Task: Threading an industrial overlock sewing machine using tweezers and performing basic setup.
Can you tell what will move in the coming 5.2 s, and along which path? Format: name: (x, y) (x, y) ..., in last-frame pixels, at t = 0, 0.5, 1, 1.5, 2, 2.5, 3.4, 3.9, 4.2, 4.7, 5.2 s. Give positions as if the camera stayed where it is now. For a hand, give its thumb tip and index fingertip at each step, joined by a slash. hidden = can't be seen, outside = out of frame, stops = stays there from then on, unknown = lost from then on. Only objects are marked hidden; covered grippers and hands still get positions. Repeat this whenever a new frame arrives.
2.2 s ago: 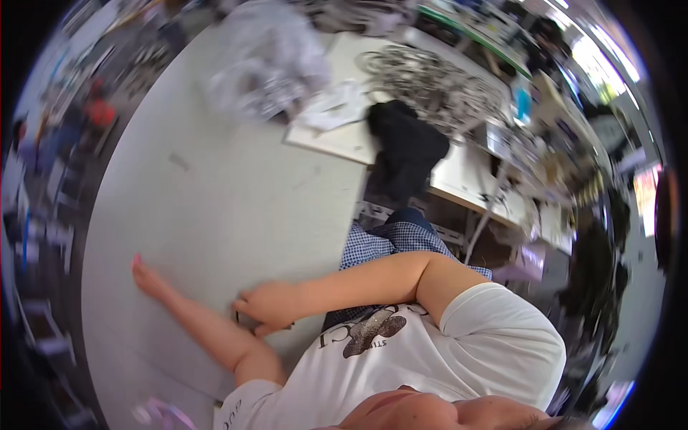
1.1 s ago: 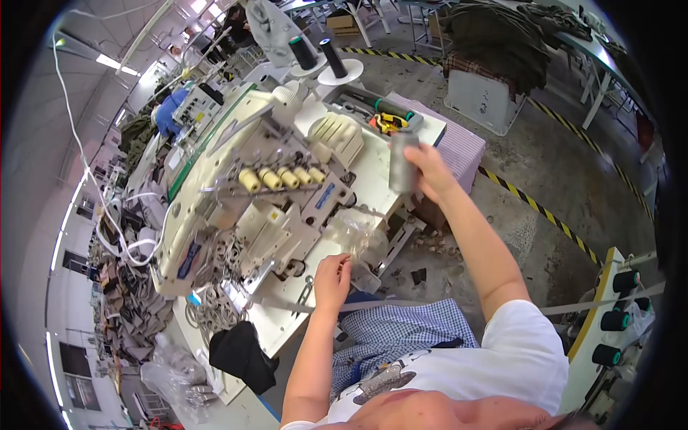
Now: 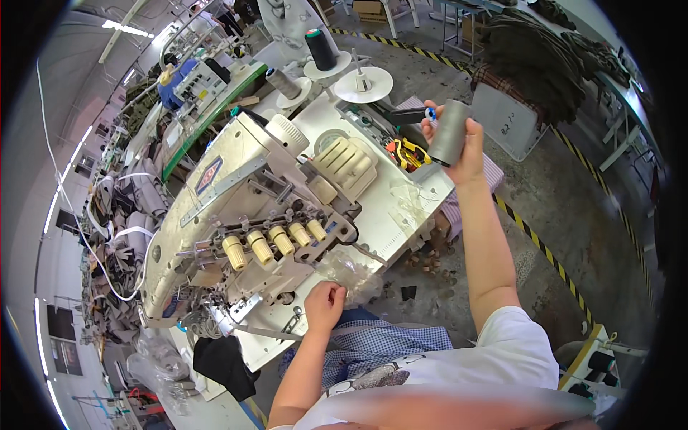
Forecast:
large grey thread cone: (449, 132) (429, 138) (405, 227) (393, 266) (402, 252) (408, 259) (363, 42) (358, 70) stops
thin dark thread spool: (410, 115) (374, 121) stops
left hand: (343, 288)/(337, 290) (346, 290)/(341, 292) (361, 288)/(357, 279) (382, 278)/(374, 266) (365, 281)/(362, 280) (377, 272)/(376, 271) (374, 173)/(380, 175) (367, 186)/(373, 189) (371, 225)/(374, 227) (393, 290)/(394, 285) (386, 347)/(384, 342)
right hand: (470, 117)/(436, 105) (438, 120)/(412, 119) (430, 206)/(372, 190) (397, 277)/(370, 227) (413, 258)/(386, 212) (428, 260)/(391, 217) (350, 37)/(370, 20) (370, 84)/(373, 66) (384, 220)/(374, 212) (407, 291)/(407, 287) (403, 350)/(401, 350)

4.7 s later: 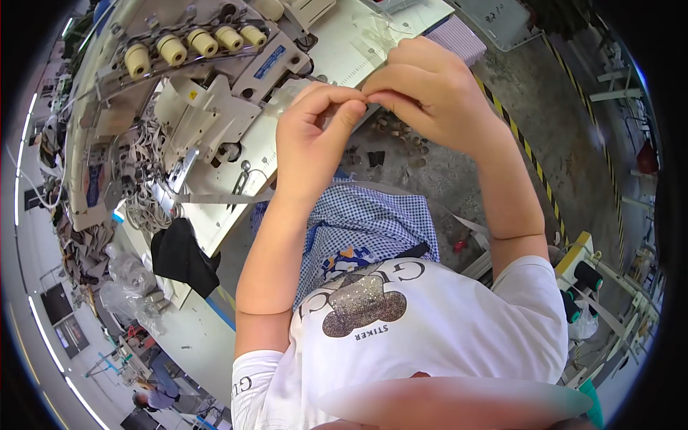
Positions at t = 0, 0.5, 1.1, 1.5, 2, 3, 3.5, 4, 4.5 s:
left hand: (357, 101)/(359, 96) (353, 187)/(349, 180) (308, 197)/(301, 194) (251, 159)/(237, 145) unknown
right hand: (377, 96)/(377, 88) (378, 184)/(375, 181) (324, 200)/(327, 191) (272, 150)/(268, 136) outside unknown

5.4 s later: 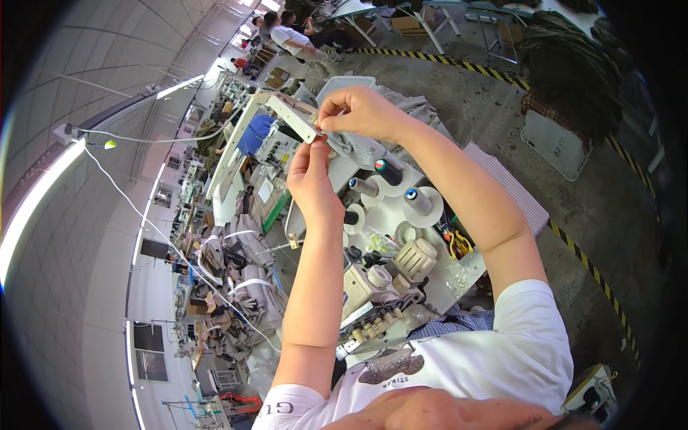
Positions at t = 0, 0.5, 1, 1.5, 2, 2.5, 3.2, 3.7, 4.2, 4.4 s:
left hand: (315, 142)/(318, 135) (329, 164)/(332, 163) (381, 268)/(384, 268) (363, 262)/(369, 257) (343, 241)/(351, 231) (343, 242)/(349, 232) (345, 239)/(350, 234) (362, 263)/(366, 264) (411, 326)/(414, 328) (407, 319)/(410, 321)
right hand: (323, 125)/(323, 124) (346, 140)/(342, 129) (392, 269)/(384, 263) (366, 253)/(361, 251) (340, 223)/(339, 222) (338, 224)/(337, 222) (343, 229)/(339, 228) (342, 252)/(330, 247) (409, 319)/(401, 314) (405, 316)/(400, 312)

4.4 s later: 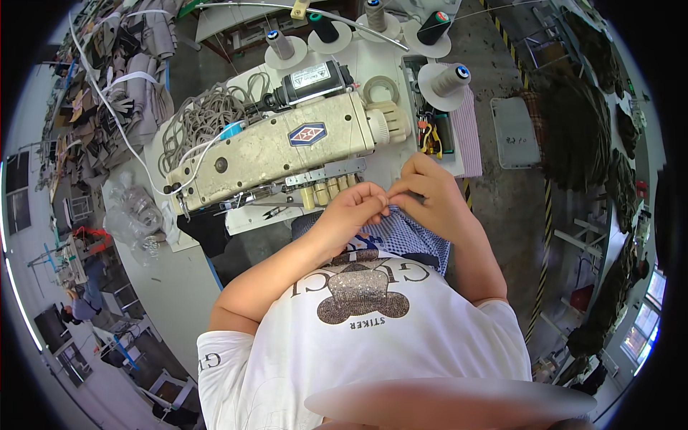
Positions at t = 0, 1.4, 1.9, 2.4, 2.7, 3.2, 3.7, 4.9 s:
right hand: (397, 202)/(396, 193) (370, 161)/(369, 156) (368, 169)/(367, 164) (369, 177)/(368, 170) (369, 177)/(368, 171) (373, 173)/(366, 163) (375, 168)/(366, 161) (377, 166)/(371, 159)

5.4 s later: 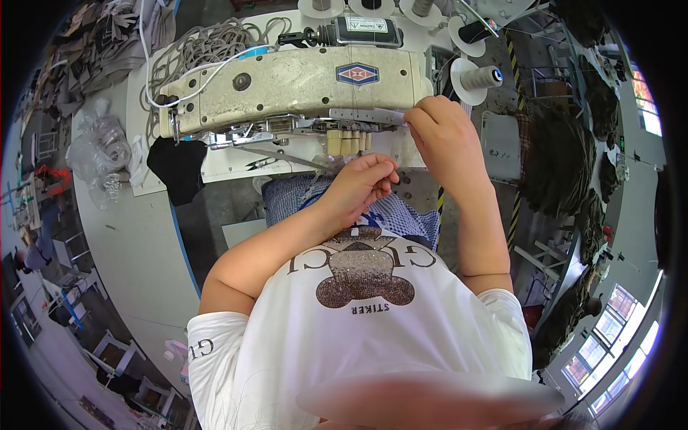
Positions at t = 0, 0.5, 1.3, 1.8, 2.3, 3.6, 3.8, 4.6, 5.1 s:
yellow-handled pliers: hidden hidden hidden (489, 144) (489, 144) (421, 116) (419, 119) (424, 145) (433, 160)
left hand: (389, 163)/(394, 168) (389, 165)/(393, 168) (410, 90)/(415, 82) (393, 98)/(395, 91) (392, 100)/(389, 93) (373, 169)/(380, 162) (370, 171)/(379, 166) (386, 175)/(388, 171) (387, 173)/(390, 170)
right hand: (416, 128)/(413, 120) (415, 130)/(409, 117) (427, 97)/(418, 83) (414, 125)/(415, 90) (408, 128)/(413, 94) (415, 128)/(425, 122) (423, 129)/(429, 124) (424, 154)/(416, 147) (433, 165)/(424, 159)

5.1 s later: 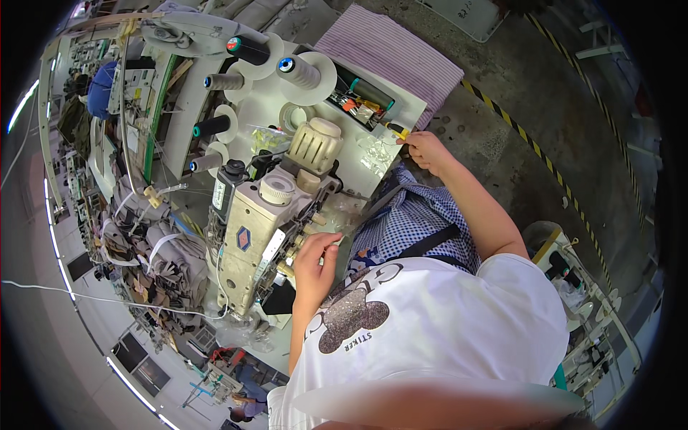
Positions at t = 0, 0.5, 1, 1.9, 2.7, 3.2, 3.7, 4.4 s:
yellow-handled pliers: (399, 133) (370, 145) (368, 146) (366, 143) (381, 120) (367, 94) (356, 113) (357, 138)
left hand: (336, 243)/(337, 236) (340, 243)/(343, 235) (341, 245)/(345, 236) (348, 248)/(352, 238) (358, 247)/(364, 237) (363, 261)/(369, 252) (367, 266)/(372, 257) (376, 252)/(382, 242)
right hand: (405, 136)/(395, 140) (379, 145)/(379, 139) (377, 149)/(381, 144) (377, 147)/(380, 146) (389, 125)/(390, 131) (379, 100)/(378, 104) (368, 118)/(368, 121) (363, 143)/(366, 138)

